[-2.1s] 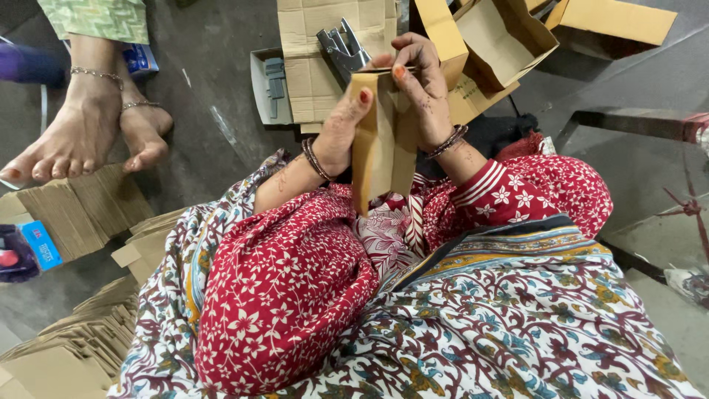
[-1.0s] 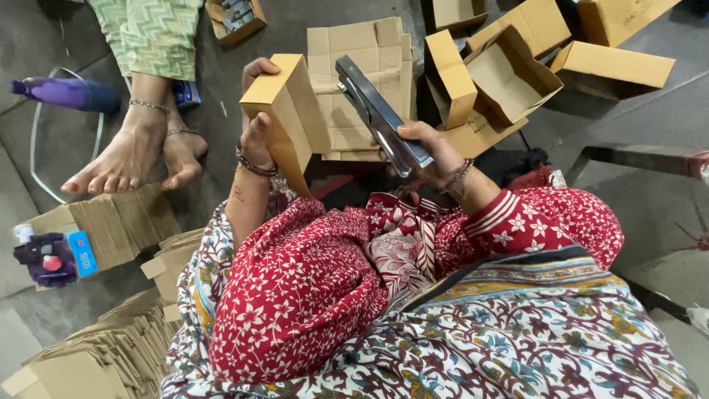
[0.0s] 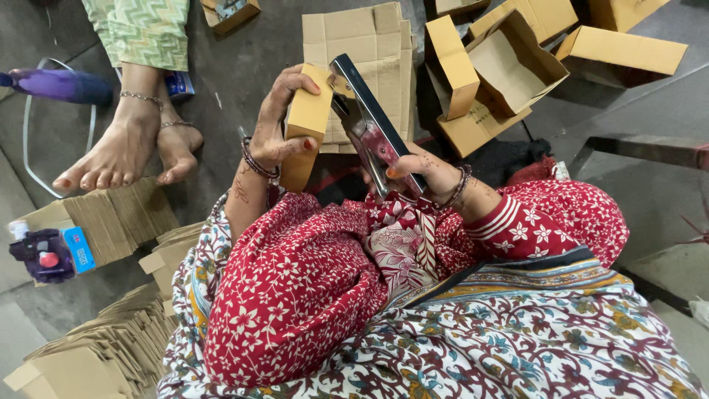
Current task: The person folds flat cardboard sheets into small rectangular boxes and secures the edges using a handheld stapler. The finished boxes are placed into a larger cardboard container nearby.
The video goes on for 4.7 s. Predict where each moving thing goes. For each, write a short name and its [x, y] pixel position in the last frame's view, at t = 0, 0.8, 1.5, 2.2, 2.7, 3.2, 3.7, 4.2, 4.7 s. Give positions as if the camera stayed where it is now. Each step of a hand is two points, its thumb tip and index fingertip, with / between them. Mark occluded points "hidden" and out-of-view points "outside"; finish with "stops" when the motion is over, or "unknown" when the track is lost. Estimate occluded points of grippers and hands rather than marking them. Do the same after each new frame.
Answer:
metal handheld stapler: [371, 124] [356, 165] [357, 128] [350, 106] [344, 83] [344, 83] [344, 83] [344, 83] [374, 92]
small brown cardboard box: [304, 124] [297, 136] [282, 102] [386, 95] [392, 142] [380, 131] [381, 158] [367, 147] [323, 134]
left hand: [315, 145]/[314, 90] [310, 147]/[317, 102] [302, 125]/[281, 61] [338, 152]/[311, 42] [372, 124]/[378, 81] [358, 115]/[363, 84] [381, 122]/[381, 93] [342, 101]/[383, 104] [289, 116]/[317, 77]
right hand: [394, 168]/[365, 155] [379, 214]/[345, 194] [363, 174]/[360, 136] [442, 78]/[429, 63] [430, 109]/[403, 100] [431, 94]/[411, 75] [397, 114]/[409, 106] [394, 98]/[396, 91] [380, 133]/[398, 74]

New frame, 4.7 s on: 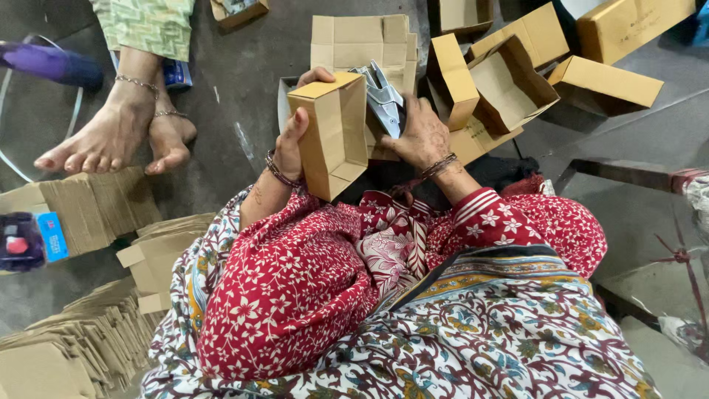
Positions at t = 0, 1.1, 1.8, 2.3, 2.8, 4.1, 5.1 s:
metal handheld stapler: [382, 98] [386, 129] [371, 158] [358, 172] [379, 153] [396, 95] [393, 90]
small brown cardboard box: [330, 133] [315, 127] [306, 133] [310, 139] [342, 53] hidden hidden
small brown cardboard box: [358, 55] [358, 55] [358, 55] [358, 55] [358, 55] [366, 83] [334, 104]
left hand: [299, 112]/[328, 78] [314, 139]/[322, 91] [315, 143]/[326, 100] [315, 146]/[330, 108] [293, 74]/[276, 25] [363, 113]/[341, 63] [310, 72]/[319, 62]
right hand: [380, 140]/[401, 84] [403, 174]/[369, 159] [387, 211]/[347, 185] [359, 218]/[356, 221] [365, 185]/[352, 167] [379, 138]/[396, 96] [384, 127]/[396, 66]

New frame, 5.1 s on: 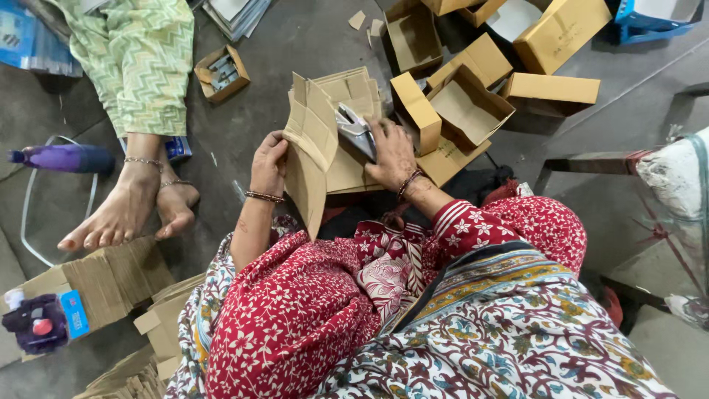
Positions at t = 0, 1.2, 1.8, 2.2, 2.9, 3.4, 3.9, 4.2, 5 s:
metal handheld stapler: [357, 130] [350, 119] [350, 119] [350, 119] [351, 143] [349, 162] [352, 175] [345, 185] [340, 155]
small brown cardboard box: [310, 150] [361, 184] [374, 191] [372, 204] [283, 159] [284, 164] [295, 170] [291, 176] [259, 139]
left hand: [289, 127]/[296, 117] [314, 145]/[333, 138] [333, 161]/[343, 138] [357, 166]/[372, 145] [272, 169]/[277, 122] [283, 180]/[293, 141] [301, 193]/[310, 153] [302, 184]/[310, 152] [268, 155]/[242, 108]
right hand: [363, 162]/[363, 109] [389, 150]/[377, 139] [364, 158]/[376, 145] [373, 153]/[371, 150] [359, 168]/[365, 141] [379, 198]/[350, 191] [370, 224]/[357, 218] [370, 233]/[335, 215] [357, 196]/[355, 143]

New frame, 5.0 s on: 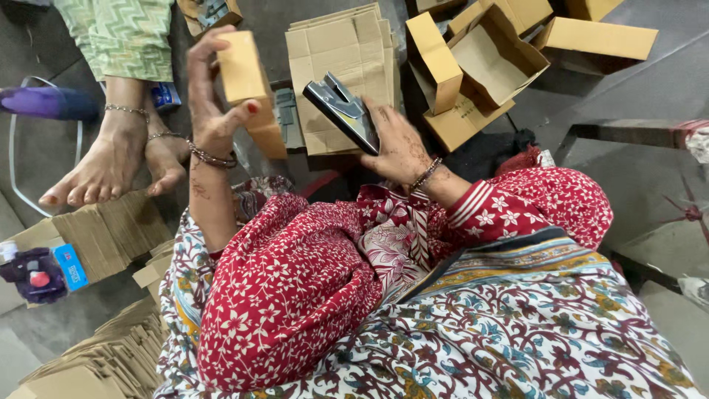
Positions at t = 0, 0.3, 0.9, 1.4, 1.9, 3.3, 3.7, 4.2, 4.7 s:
metal handheld stapler: [343, 113] [347, 106] [355, 88] [355, 88] [355, 88] [363, 106] [357, 121] [357, 121] [351, 145]
small brown cardboard box: [249, 91] [311, 69] [374, 141] [366, 128] [363, 144] [278, 122] [275, 119] [288, 125] [288, 129]
left hand: [262, 109]/[230, 51] [261, 127]/[186, 31] [351, 133]/[354, 79] [337, 119]/[346, 85] [342, 124]/[340, 85] [248, 110]/[267, 77] [263, 125]/[272, 83] [286, 139]/[294, 95] [293, 153]/[303, 108]
right hand: [361, 158]/[361, 98] [369, 84]/[366, 69] [402, 118]/[382, 108] [437, 71]/[397, 73] [369, 132]/[387, 112] [377, 119]/[365, 110] [387, 163]/[351, 149] [387, 170]/[352, 151] [356, 191]/[354, 187]

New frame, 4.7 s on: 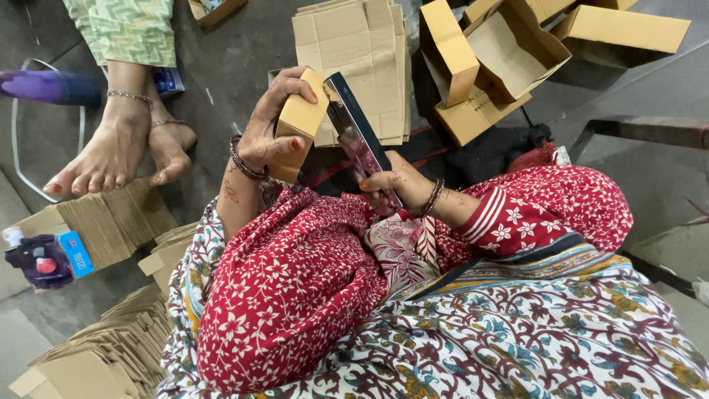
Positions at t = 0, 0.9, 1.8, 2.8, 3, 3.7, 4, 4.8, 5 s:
metal handheld stapler: [360, 139] [346, 159] [394, 75] hidden hidden [340, 65] stops
small brown cardboard box: [297, 124] [300, 127] hidden outside stops
small brown cardboard box: [348, 64] [348, 64] [345, 73] [378, 88] [383, 87] [363, 141] [371, 151] [374, 171] [366, 146]
left hand: [300, 146]/[311, 99] [298, 135]/[313, 98] [357, 115]/[333, 55] [363, 78]/[347, 19] [379, 43]/outside [351, 64]/[382, 55] [370, 78]/[376, 52] [403, 106]/[415, 84] [384, 66]/[398, 50]
right hand: [364, 185]/[361, 181] [352, 207]/[342, 202] [372, 118]/[381, 73] [440, 21]/outside [451, 44]/outside [416, 87]/[411, 63] [388, 99]/[398, 68] [401, 94]/[395, 78] [427, 50]/[401, 43]

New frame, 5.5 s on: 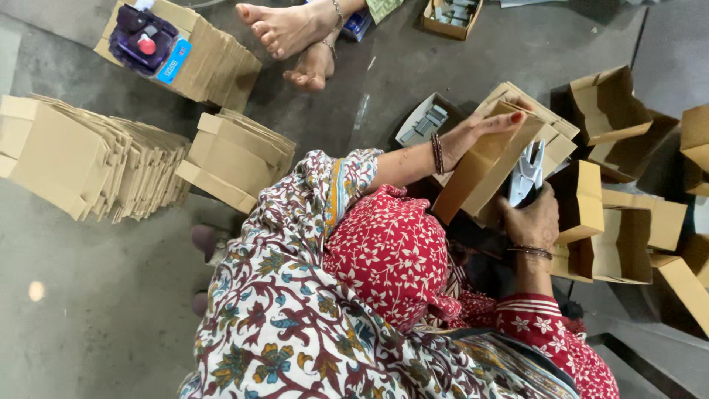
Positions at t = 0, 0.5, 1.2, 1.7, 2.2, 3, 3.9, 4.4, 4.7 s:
metal handheld stapler: [527, 174] [545, 197] [531, 207] [499, 209] [480, 207] [529, 179] [587, 166] stops
small brown cardboard box: [490, 164] [464, 131] [474, 151] [465, 155] [454, 154] [477, 97] [493, 208] [484, 190] [465, 202]
left hand: [532, 109]/[551, 100] [457, 109]/[493, 88] [463, 176]/[492, 136] [451, 186]/[484, 148] [454, 175]/[482, 145] [455, 132]/[484, 60] [491, 183]/[540, 161] [471, 166]/[510, 154] [463, 170]/[495, 149]
right hand: [495, 195]/[549, 173] [524, 257]/[479, 200] [488, 244]/[467, 210] [443, 235]/[437, 224] [425, 247]/[424, 233] [465, 209]/[512, 178] [534, 213]/[521, 200] [542, 201]/[535, 179] [486, 208]/[512, 207]

